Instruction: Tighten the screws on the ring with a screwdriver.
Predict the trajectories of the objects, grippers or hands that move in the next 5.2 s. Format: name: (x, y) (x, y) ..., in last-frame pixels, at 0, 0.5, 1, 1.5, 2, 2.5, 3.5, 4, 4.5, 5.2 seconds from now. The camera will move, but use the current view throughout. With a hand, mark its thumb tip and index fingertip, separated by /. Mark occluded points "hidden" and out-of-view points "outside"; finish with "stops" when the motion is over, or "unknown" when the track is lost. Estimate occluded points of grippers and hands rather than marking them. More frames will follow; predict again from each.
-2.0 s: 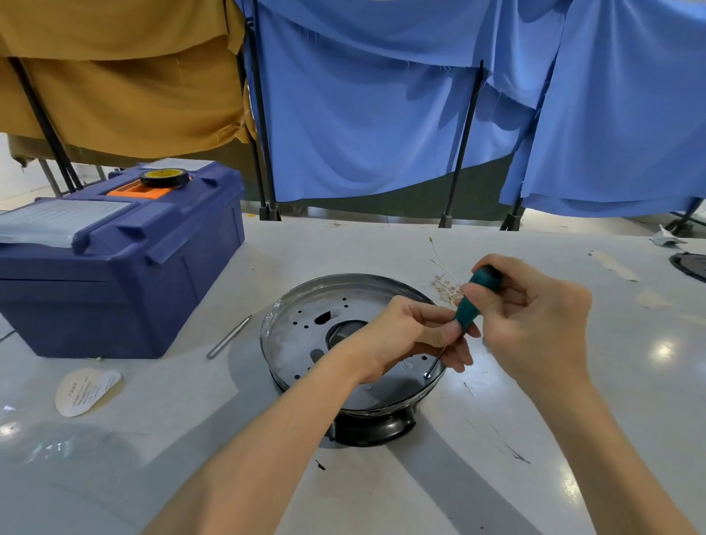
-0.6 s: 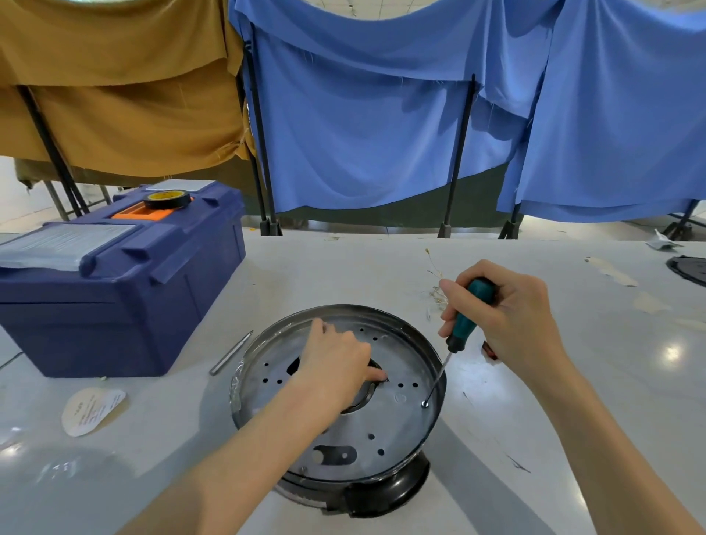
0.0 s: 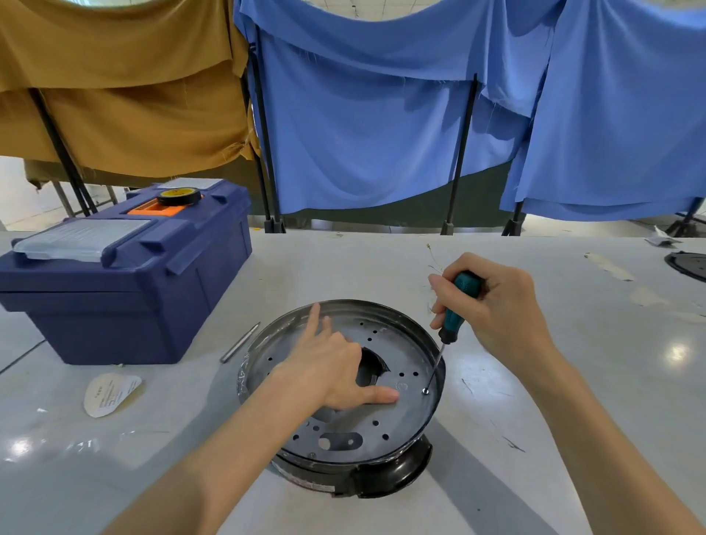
teal-handled screwdriver: (450, 329) (470, 323) (485, 301) (463, 312) (468, 318) (479, 324) (476, 332) (472, 326) (464, 325) (495, 334)
round perforated metal ring base: (342, 388) (378, 418) (377, 415) (378, 421) stops
left hand: (396, 394)/(337, 360) (424, 404)/(387, 402) (475, 386)/(464, 356) (458, 353)/(459, 351) (464, 359)/(456, 358) (484, 363)/(473, 358) (467, 361)/(464, 361) (473, 356)/(464, 349) (458, 348)/(454, 349) (458, 384)/(460, 368)
right hand: (432, 278)/(443, 290) (448, 268)/(465, 289) (474, 249)/(481, 290) (458, 238)/(451, 281) (474, 229)/(459, 286) (485, 241)/(491, 272) (508, 249)/(481, 286) (502, 246)/(476, 282) (439, 236)/(473, 289) (537, 268)/(528, 293)

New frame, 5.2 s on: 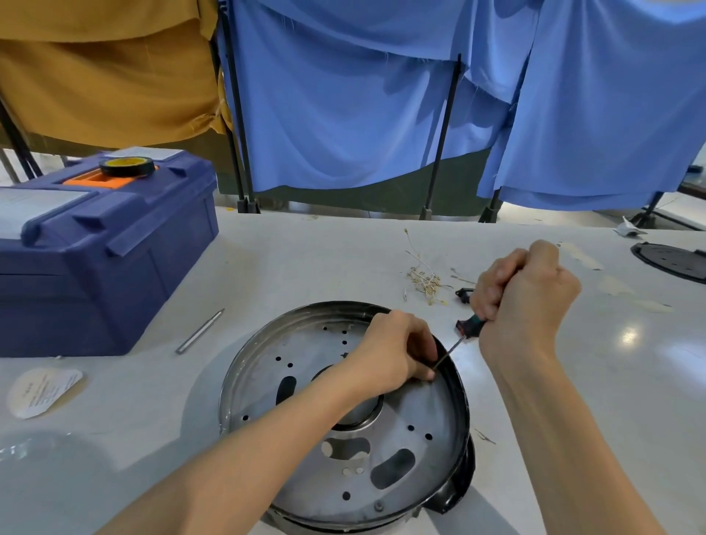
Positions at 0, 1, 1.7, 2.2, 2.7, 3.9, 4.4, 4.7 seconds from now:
teal-handled screwdriver: (472, 325) (487, 380) (500, 313) (481, 323) (451, 310) (442, 308) (459, 307) (440, 303)
left hand: (431, 376)/(434, 359) (419, 382)/(419, 369) (419, 387)/(411, 376) (418, 388)/(410, 376) (422, 365)/(429, 352) (434, 310)/(453, 324) (466, 321)/(476, 320) (441, 318)/(456, 329)
right hand: (518, 256)/(509, 282) (423, 331)/(427, 356) (546, 216)/(549, 259) (512, 235)/(517, 279) (470, 256)/(440, 261) (438, 272)/(435, 246) (449, 264)/(471, 265) (436, 272)/(423, 254)

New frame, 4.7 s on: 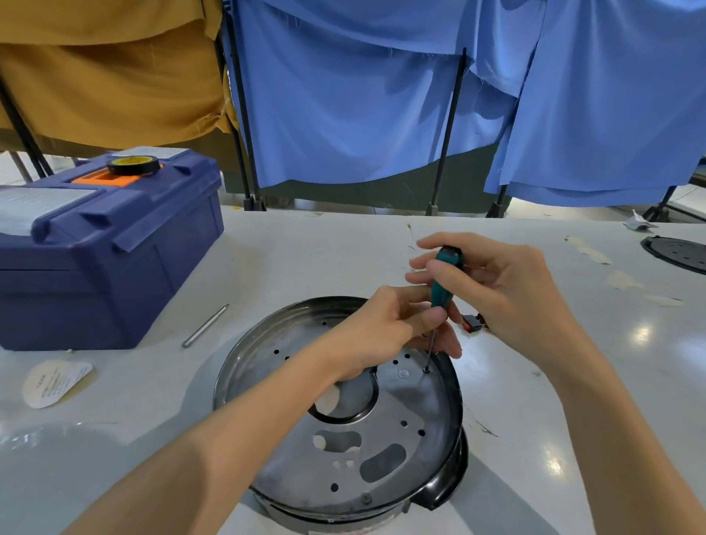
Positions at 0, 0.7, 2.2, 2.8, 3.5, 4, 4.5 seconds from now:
teal-handled screwdriver: (440, 296) (462, 289) (447, 312) (539, 303) (485, 357) (478, 359) (551, 356)
round perforated metal ring base: (339, 409) (339, 409) (333, 392) (335, 391) (331, 385) stops
left hand: (441, 310)/(456, 322) (450, 317)/(467, 324) (404, 378)/(422, 359) (428, 374)/(427, 361) (415, 357)/(419, 349) (412, 359)/(421, 350) (394, 348)/(398, 319)
right hand: (435, 264)/(422, 246) (458, 247)/(464, 266) (475, 237)/(467, 268) (535, 208)/(536, 246) (429, 320)/(433, 335) (423, 321)/(434, 339) (504, 320)/(496, 322)

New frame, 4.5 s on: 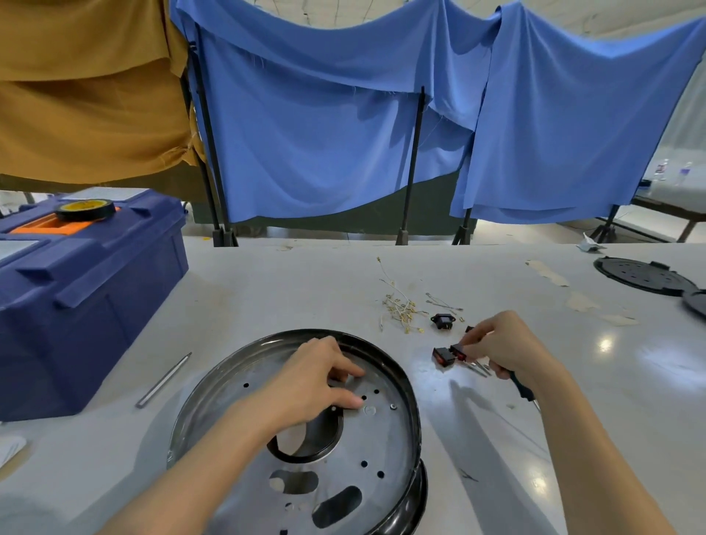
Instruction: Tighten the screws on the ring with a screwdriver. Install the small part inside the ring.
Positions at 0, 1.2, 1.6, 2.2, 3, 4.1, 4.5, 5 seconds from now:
teal-handled screwdriver: (523, 389) (513, 383) (432, 368) hidden hidden hidden hidden hidden
small silver screw: hidden hidden (360, 339) (291, 352) hidden hidden hidden (298, 352)
left hand: (367, 394)/(370, 362) (363, 359)/(370, 351) (356, 328)/(359, 330) (285, 339)/(285, 341) (279, 338)/(300, 342) (298, 341)/(308, 350) (284, 345)/(292, 353) (297, 336)/(296, 339)
right hand: (475, 354)/(468, 357) (452, 361)/(448, 346) (360, 336)/(360, 308) (362, 355)/(357, 357) (363, 353)/(351, 353) (365, 355)/(357, 359) stops

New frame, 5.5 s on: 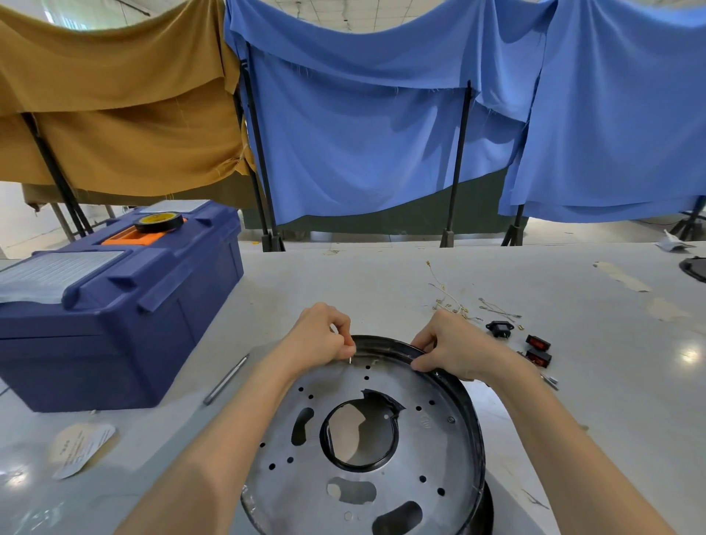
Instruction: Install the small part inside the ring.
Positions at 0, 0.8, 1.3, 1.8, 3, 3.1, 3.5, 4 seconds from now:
teal-handled screwdriver: hidden hidden (488, 389) (490, 448) (521, 404) (531, 404) (504, 395) (493, 400)
round perforated metal ring base: (362, 443) (362, 444) (358, 447) (336, 433) (337, 428) (346, 423) (345, 422) (327, 417)
small silver screw: (351, 359) (349, 355) (350, 356) (376, 361) hidden hidden hidden hidden
left hand: (340, 352)/(338, 356) (337, 351)/(348, 346) (344, 345)/(348, 348) (354, 348)/(358, 352) (376, 371)/(366, 357) (397, 390)/(383, 355) (389, 396)/(390, 359) (428, 365)/(421, 369)
right hand: (421, 364)/(413, 367) (419, 365)/(415, 370) (420, 368)/(422, 374) (443, 395)/(428, 359) (440, 394)/(459, 406) (447, 387)/(462, 400) (433, 348)/(444, 357) (409, 372)/(428, 370)

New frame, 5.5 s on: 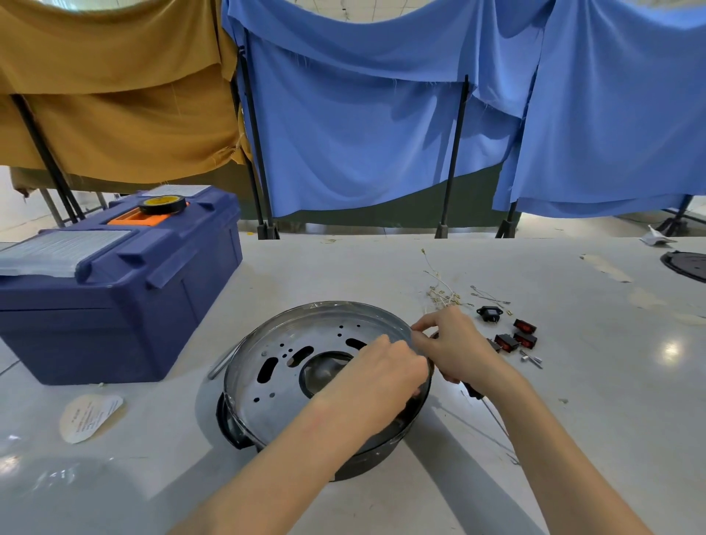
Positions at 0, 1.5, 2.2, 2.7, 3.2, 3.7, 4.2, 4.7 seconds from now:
teal-handled screwdriver: (473, 390) (470, 398) (468, 397) (473, 408) (472, 434) (467, 438) (459, 442) (464, 448)
round perforated metal ring base: (327, 386) (326, 387) (326, 387) (328, 388) (321, 382) (314, 377) (300, 369) (297, 367)
left hand: (398, 365)/(407, 381) (393, 377)/(416, 371) (388, 383)/(411, 384) (460, 433)/(435, 383) (406, 409)/(413, 354) (396, 398)/(398, 347) (384, 390)/(379, 342) (375, 369)/(376, 326)
right hand: (419, 330)/(409, 336) (431, 356)/(414, 359) (418, 351)/(423, 356) (403, 331)/(408, 347) (411, 371)/(417, 391) (406, 366)/(405, 392) (400, 382)/(387, 379) (396, 379)/(380, 373)

